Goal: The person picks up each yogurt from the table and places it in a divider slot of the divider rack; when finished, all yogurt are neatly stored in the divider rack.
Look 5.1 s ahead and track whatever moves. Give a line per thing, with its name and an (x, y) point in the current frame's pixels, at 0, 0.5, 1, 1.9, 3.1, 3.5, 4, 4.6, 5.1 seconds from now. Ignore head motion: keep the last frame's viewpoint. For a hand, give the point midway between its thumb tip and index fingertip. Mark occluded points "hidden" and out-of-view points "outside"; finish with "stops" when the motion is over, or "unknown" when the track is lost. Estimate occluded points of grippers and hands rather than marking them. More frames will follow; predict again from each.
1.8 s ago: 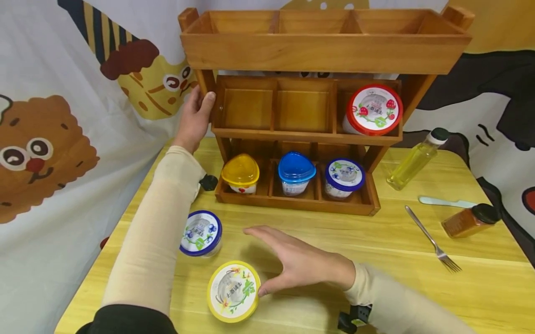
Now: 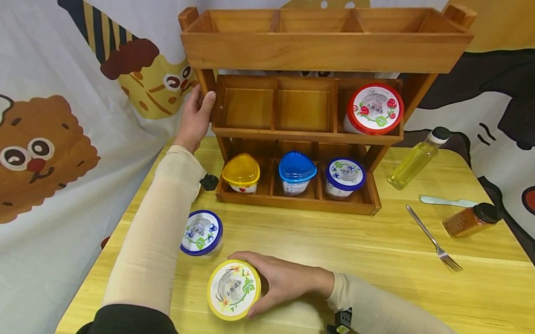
round yellow-lidded yogurt cup: (234, 289) (241, 274) (258, 231) (300, 129) (306, 103) (304, 105) stops
right hand: (238, 287) (245, 272) (265, 230) (307, 130) (311, 102) (309, 104) (311, 103) (310, 103) (296, 117)

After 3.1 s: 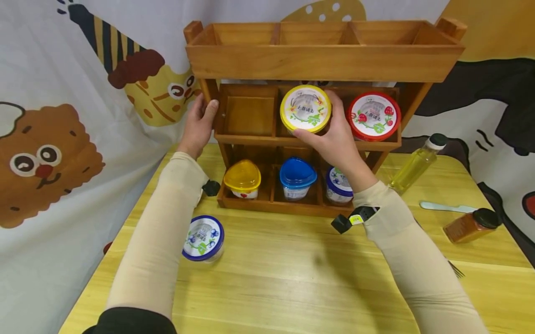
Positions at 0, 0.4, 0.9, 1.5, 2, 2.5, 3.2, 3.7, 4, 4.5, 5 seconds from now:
right hand: (311, 109) (309, 111) (311, 111) (310, 110) (296, 124) (240, 185) (221, 212) (214, 225) (211, 232) (204, 235) (204, 236)

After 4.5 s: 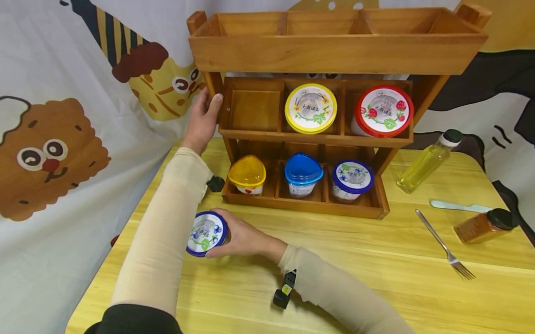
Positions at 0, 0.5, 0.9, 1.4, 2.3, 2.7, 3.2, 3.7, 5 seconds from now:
dark-blue-lidded blueberry yogurt cup: (206, 234) (207, 234) (207, 234) (207, 235) (248, 207) (261, 189) (256, 154) (249, 122) (243, 106)
right hand: (209, 231) (208, 232) (208, 232) (208, 232) (252, 206) (265, 187) (262, 152) (258, 121) (249, 103)

